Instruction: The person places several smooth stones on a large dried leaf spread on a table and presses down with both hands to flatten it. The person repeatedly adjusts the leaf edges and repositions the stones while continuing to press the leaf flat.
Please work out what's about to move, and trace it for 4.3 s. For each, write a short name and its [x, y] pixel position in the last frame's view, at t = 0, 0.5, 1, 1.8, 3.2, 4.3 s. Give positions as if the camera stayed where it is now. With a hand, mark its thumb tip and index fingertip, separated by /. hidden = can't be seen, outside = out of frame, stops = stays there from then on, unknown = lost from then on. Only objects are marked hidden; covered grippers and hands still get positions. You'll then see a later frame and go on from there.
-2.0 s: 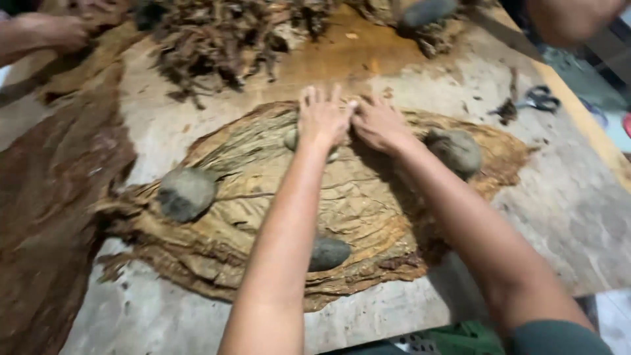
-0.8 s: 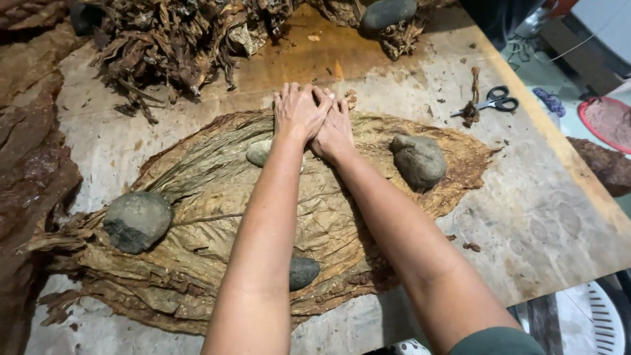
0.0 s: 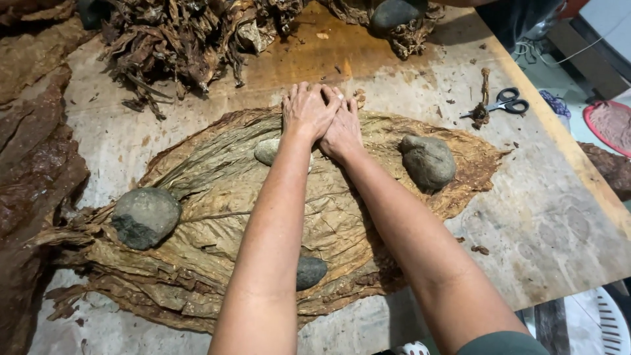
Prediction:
large dried tobacco leaf: [35, 182] [35, 182] [35, 182] [35, 182] outside hidden
left hand: [332, 92]/[323, 95] [332, 91]/[324, 94] [334, 92]/[324, 93] [341, 93]/[323, 87] outside unknown
right hand: [315, 127]/[312, 102] [314, 128]/[312, 101] [314, 127]/[312, 101] [311, 119]/[313, 92] [306, 116]/[310, 102] [291, 105]/[299, 88]

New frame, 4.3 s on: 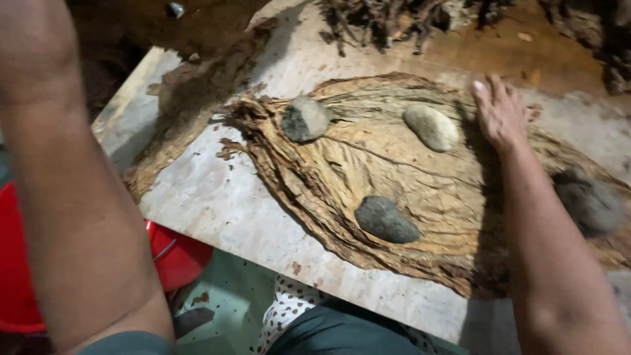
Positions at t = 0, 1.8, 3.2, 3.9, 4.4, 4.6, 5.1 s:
large dried tobacco leaf: hidden [457, 156] [443, 174] [437, 186] [445, 177] [449, 178] [437, 177]
round gray stone: [306, 119] hidden hidden [300, 117] [347, 51] [318, 82] [315, 86]
right hand: [473, 85]/[485, 75] [598, 108]/[614, 89] [324, 72]/[326, 82] [297, 147]/[296, 88] [329, 52]/[353, 25] [301, 101]/[320, 54] [300, 107]/[320, 61]

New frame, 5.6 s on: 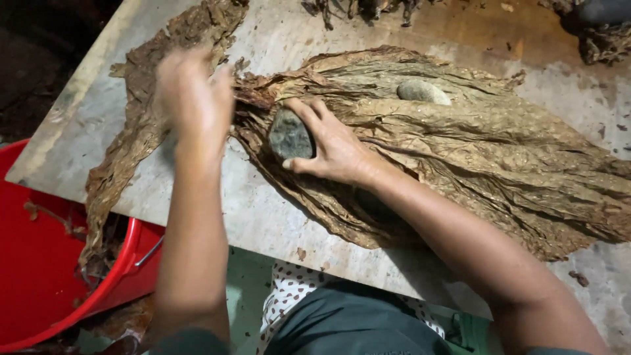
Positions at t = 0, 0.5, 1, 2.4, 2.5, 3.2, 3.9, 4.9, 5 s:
large dried tobacco leaf: [444, 158] [444, 153] [436, 150] [427, 150] [428, 149] [445, 150] [427, 161] [424, 157] [425, 156]
round gray stone: [292, 136] [293, 107] [298, 94] stops
dark oblong stone: [390, 202] [390, 202] [390, 202] [390, 202] [390, 202] [376, 195] [535, 132] [437, 165] [437, 163]
left hand: [229, 73]/[222, 58] [296, 59]/[291, 61] [293, 53]/[287, 52] [396, 192]/[414, 177] [395, 175]/[417, 166] [390, 163]/[401, 158] [351, 215]/[368, 214] [401, 205]/[389, 199] [400, 213]/[392, 205]
right hand: [285, 165]/[287, 102] [278, 137]/[300, 76] [278, 105]/[312, 68] [437, 212]/[445, 202] [427, 211]/[441, 203] [378, 214]/[385, 187] [538, 127]/[530, 105] [437, 168]/[436, 142] [437, 165]/[437, 140]

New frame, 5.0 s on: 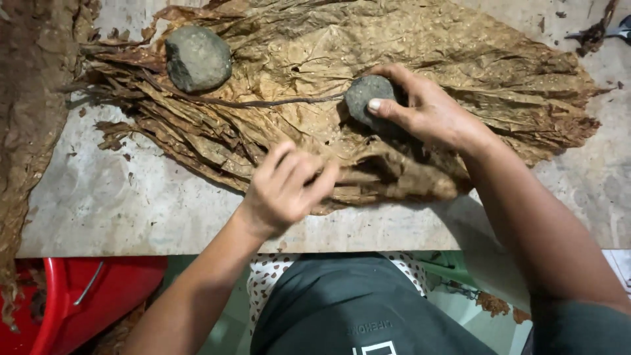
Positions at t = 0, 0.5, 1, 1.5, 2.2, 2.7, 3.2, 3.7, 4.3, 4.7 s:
dark oblong stone: [375, 103] [373, 106] [374, 107] [371, 104] [370, 105] [345, 132] [327, 149] [340, 150] stops
pale oval stone: hidden hidden hidden hidden hidden hidden hidden [337, 9] [341, 20] outside
left hand: [344, 171]/[332, 164] [309, 161]/[308, 149] [317, 177]/[328, 145] [334, 146]/[328, 143] [341, 175]/[338, 165] [334, 195]/[342, 191] [330, 204]/[340, 186] [308, 39]/outside [318, 92]/[322, 76] [334, 1]/[331, 4]
right hand: [373, 106]/[370, 75] [369, 106]/[366, 80] [371, 109]/[367, 83] [368, 108]/[364, 83] [365, 118]/[368, 83] [342, 154]/[342, 102] [328, 145]/[330, 109] [377, 46]/[380, 33] [344, 47]/[361, 19] outside

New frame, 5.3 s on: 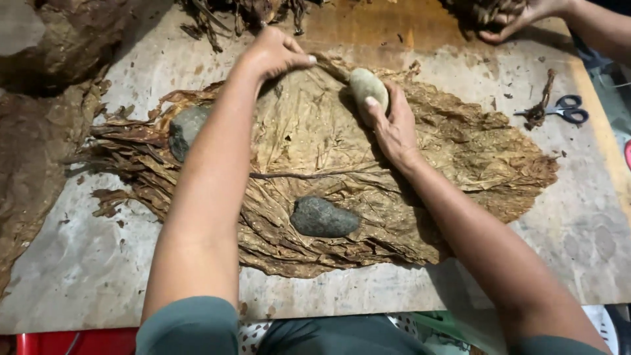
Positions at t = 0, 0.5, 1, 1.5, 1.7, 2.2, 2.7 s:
large dried tobacco leaf: [335, 170] [330, 174] [331, 168] [328, 165] [325, 163] [325, 166] [320, 166]
pale oval stone: [368, 93] [323, 68] [314, 78] [312, 78] [312, 77] [315, 90] [315, 90]
left hand: [312, 65]/[303, 68] [306, 56]/[302, 53] [280, 73]/[268, 69] [251, 64]/[226, 61] [222, 115]/[196, 87] [210, 158]/[165, 96] [214, 156]/[174, 94]
right hand: [370, 99]/[376, 85] [326, 75]/[332, 65] [314, 85]/[328, 76] [311, 84]/[328, 70] [313, 86]/[324, 62] [225, 97]/[218, 87] [216, 89]/[211, 85]

